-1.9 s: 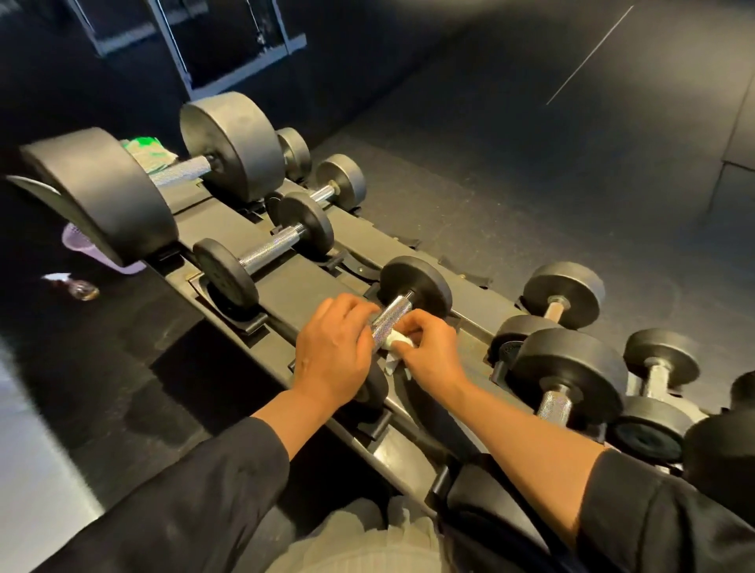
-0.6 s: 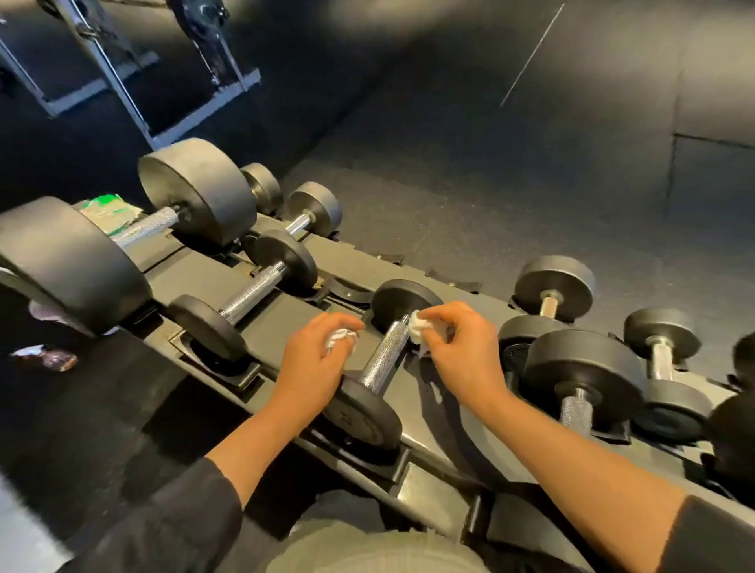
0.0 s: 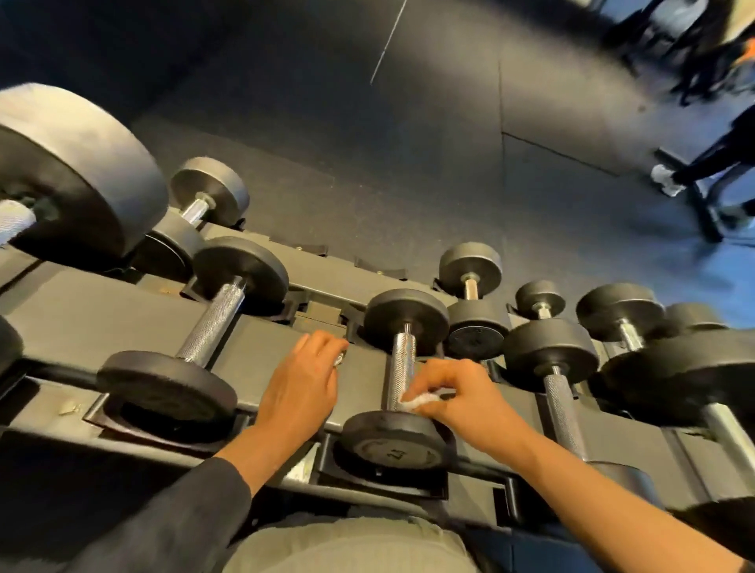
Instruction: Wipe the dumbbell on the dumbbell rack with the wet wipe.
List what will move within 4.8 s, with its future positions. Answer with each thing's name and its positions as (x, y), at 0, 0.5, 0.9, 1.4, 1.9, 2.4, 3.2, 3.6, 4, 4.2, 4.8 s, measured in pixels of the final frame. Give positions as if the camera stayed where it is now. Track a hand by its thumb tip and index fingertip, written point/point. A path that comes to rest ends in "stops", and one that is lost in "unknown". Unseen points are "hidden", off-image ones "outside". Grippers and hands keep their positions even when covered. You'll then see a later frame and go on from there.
white wet wipe: (420, 402) (389, 344) (386, 400) (380, 355) (368, 402) (356, 328) (246, 296) (211, 352) (250, 288) (238, 292) (210, 354)
crumpled white wet wipe: (340, 358) hidden hidden hidden hidden hidden (175, 305) (156, 304) (159, 307) (179, 309) (171, 306)
left hand: (330, 368)/(346, 348) (329, 369)/(344, 353) (334, 375)/(347, 357) (333, 375)/(343, 358) (329, 374)/(341, 356) (315, 377)/(335, 356) (163, 312)/(189, 295) (149, 309)/(179, 295) (146, 310)/(179, 297) (167, 313)/(191, 301) (164, 311)/(186, 300)
right hand: (404, 403)/(400, 399) (392, 344)/(377, 328) (389, 397)/(375, 387) (387, 356)/(371, 348) (383, 398)/(371, 392) (369, 324)/(361, 308) (248, 300)/(238, 291) (199, 357)/(202, 349) (250, 291)/(246, 273) (241, 294)/(235, 277) (208, 356)/(182, 346)

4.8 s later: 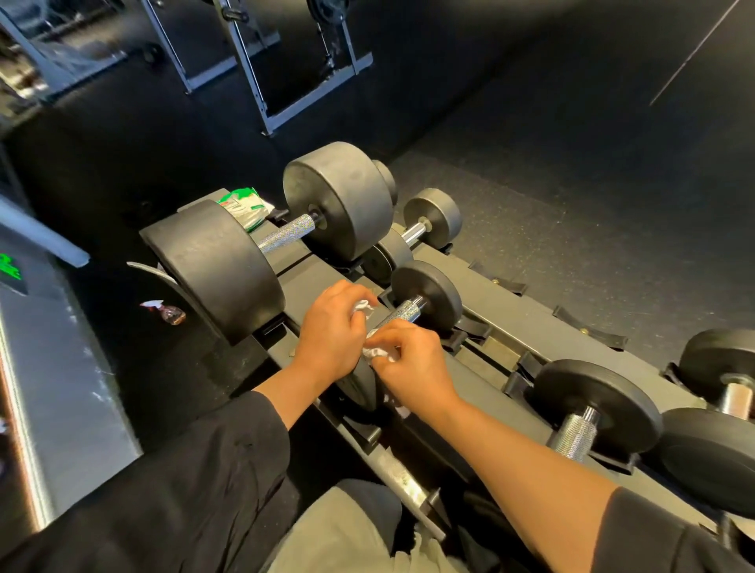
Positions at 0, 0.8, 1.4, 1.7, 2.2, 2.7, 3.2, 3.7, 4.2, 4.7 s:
white wet wipe: (377, 353) (364, 338) (380, 302) (354, 329) (368, 322) (348, 337) (381, 286) (320, 228) (314, 229) (281, 249)
crumpled white wet wipe: (363, 307) (348, 295) hidden hidden hidden hidden (345, 285) (285, 231) hidden hidden
left hand: (357, 310)/(375, 305) (348, 288)/(369, 265) (362, 311)/(366, 289) (362, 308)/(368, 290) (363, 313)/(370, 292) (360, 314)/(369, 294) (347, 281)/(355, 258) (284, 234)/(290, 206) (240, 221)/(258, 206) (249, 221)/(269, 214)
right hand: (376, 355)/(361, 340) (373, 355)/(353, 338) (385, 316)/(376, 306) (370, 345)/(349, 334) (375, 329)/(368, 325) (366, 355)/(350, 337) (394, 305)/(384, 285) (332, 240)/(326, 220) (318, 230)/(323, 218) (278, 252)/(277, 247)

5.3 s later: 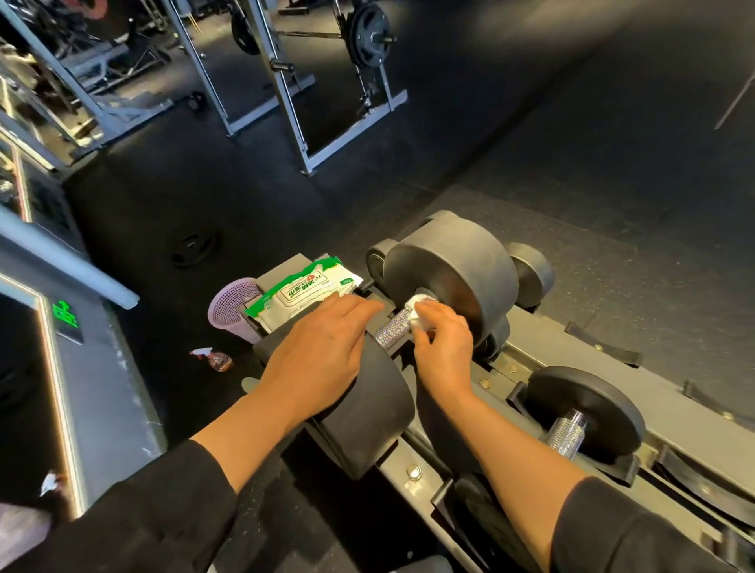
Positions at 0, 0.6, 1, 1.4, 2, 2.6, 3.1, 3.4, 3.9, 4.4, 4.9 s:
white wet wipe: (415, 310) (411, 300) (409, 295) (400, 301) (388, 311) (385, 306) (363, 332) (405, 303) (393, 304) (361, 198) (351, 188)
crumpled white wet wipe: hidden hidden hidden hidden hidden hidden hidden (366, 302) (370, 273) (320, 211) (312, 201)
left hand: (364, 323)/(383, 296) (348, 287)/(373, 286) (345, 283)/(369, 283) (346, 272)/(367, 268) (370, 311)/(385, 264) (371, 320)/(387, 275) (370, 319)/(387, 275) (371, 308)/(385, 264) (383, 279)/(396, 236) (343, 204)/(329, 148) (326, 191)/(317, 140)
right hand: (417, 322)/(415, 302) (386, 353)/(374, 331) (415, 323)/(401, 298) (367, 348)/(355, 333) (388, 319)/(385, 314) (383, 312)/(384, 307) (371, 342)/(363, 332) (405, 314)/(404, 302) (394, 316)/(394, 303) (358, 214)/(354, 197) (342, 220)/(342, 184)

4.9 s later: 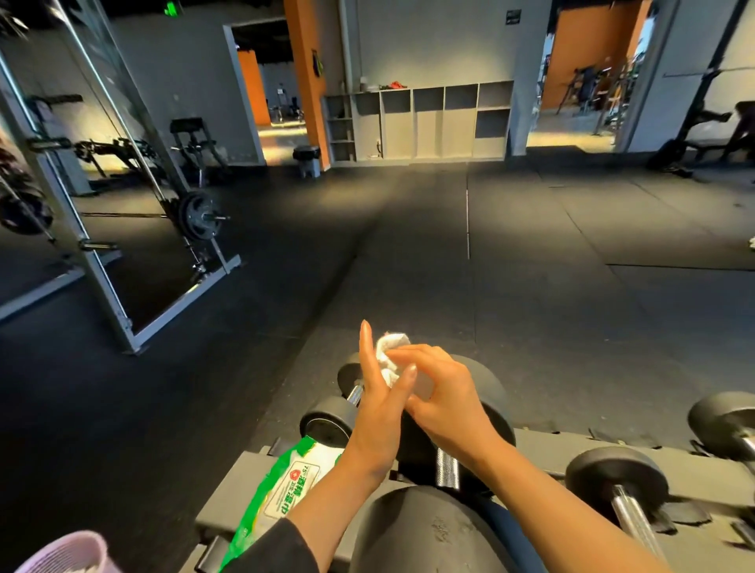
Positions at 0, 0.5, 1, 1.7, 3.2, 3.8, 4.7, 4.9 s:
white wet wipe: (394, 351) (406, 390) (418, 385) (492, 448) (449, 455) (439, 443) (426, 462) (439, 484)
crumpled white wet wipe: (387, 373) (385, 365) (401, 354) (418, 414) (422, 445) (371, 448) hidden hidden
left hand: (413, 359)/(369, 315) (405, 341)/(388, 312) (410, 353)/(398, 323) (440, 406)/(435, 364) (446, 444)/(442, 401) (386, 442)/(379, 403) (390, 477)/(382, 427) (390, 483)/(383, 428)
right hand: (390, 385)/(384, 350) (403, 399)/(383, 382) (404, 396)/(406, 366) (504, 460)/(488, 439) (457, 462)/(449, 451) (447, 442)/(438, 428) (435, 462)/(422, 456) (444, 486)/(430, 477)

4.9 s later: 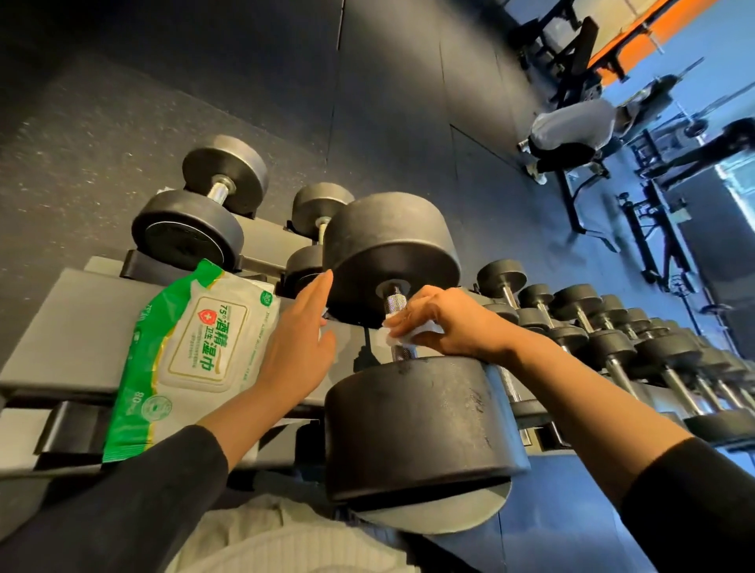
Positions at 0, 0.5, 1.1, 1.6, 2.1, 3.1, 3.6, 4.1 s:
white wet wipe: (398, 334) (372, 324) (383, 344) (455, 293) (513, 321) (509, 353) (531, 373) (512, 363)
left hand: (331, 326)/(329, 268) (333, 324)/(328, 266) (340, 323)/(338, 268) (427, 281)/(441, 232) (536, 330)/(549, 291) (508, 353)/(507, 311) (510, 358)/(509, 315) (482, 338)/(506, 309)
right hand: (405, 337)/(386, 326) (383, 319)/(366, 313) (405, 346)/(387, 332) (476, 303)/(468, 291) (529, 328)/(522, 315) (503, 355)/(507, 344) (524, 374)/(532, 369) (506, 369)/(511, 365)

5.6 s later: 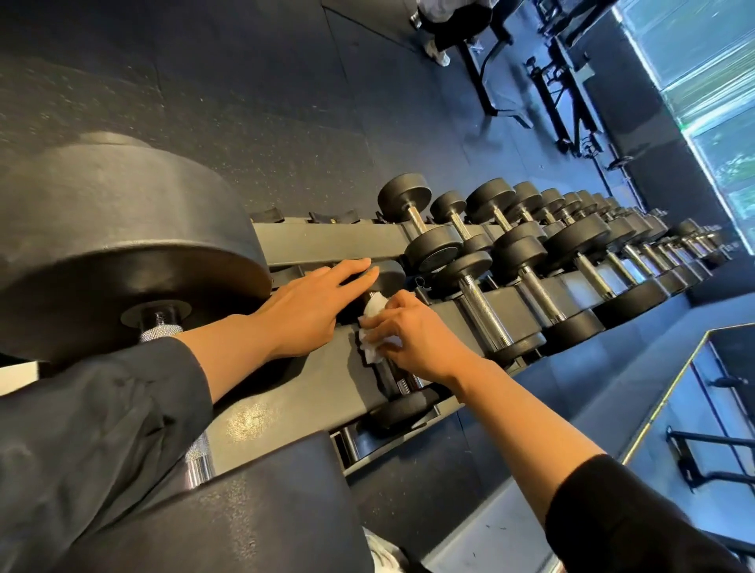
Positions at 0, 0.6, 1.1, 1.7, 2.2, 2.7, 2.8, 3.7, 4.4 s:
white wet wipe: (373, 321) (379, 351) (406, 338) (488, 295) (505, 289) (476, 293) (469, 300) (498, 333) (472, 289)
left hand: (331, 306)/(378, 259) (331, 305)/(379, 260) (355, 310)/(398, 264) (446, 303)/(484, 282) (449, 313)/(481, 266) (444, 298)/(486, 258) (452, 292)/(489, 255) (451, 291)/(486, 251) (456, 291)/(477, 253)
right hand: (379, 342)/(362, 335) (385, 352)/(381, 347) (412, 347)/(414, 336) (497, 298)/(496, 289) (514, 290)/(510, 281) (484, 289)/(477, 278) (476, 295)/(466, 288) (505, 331)/(506, 328) (480, 285)/(472, 271)

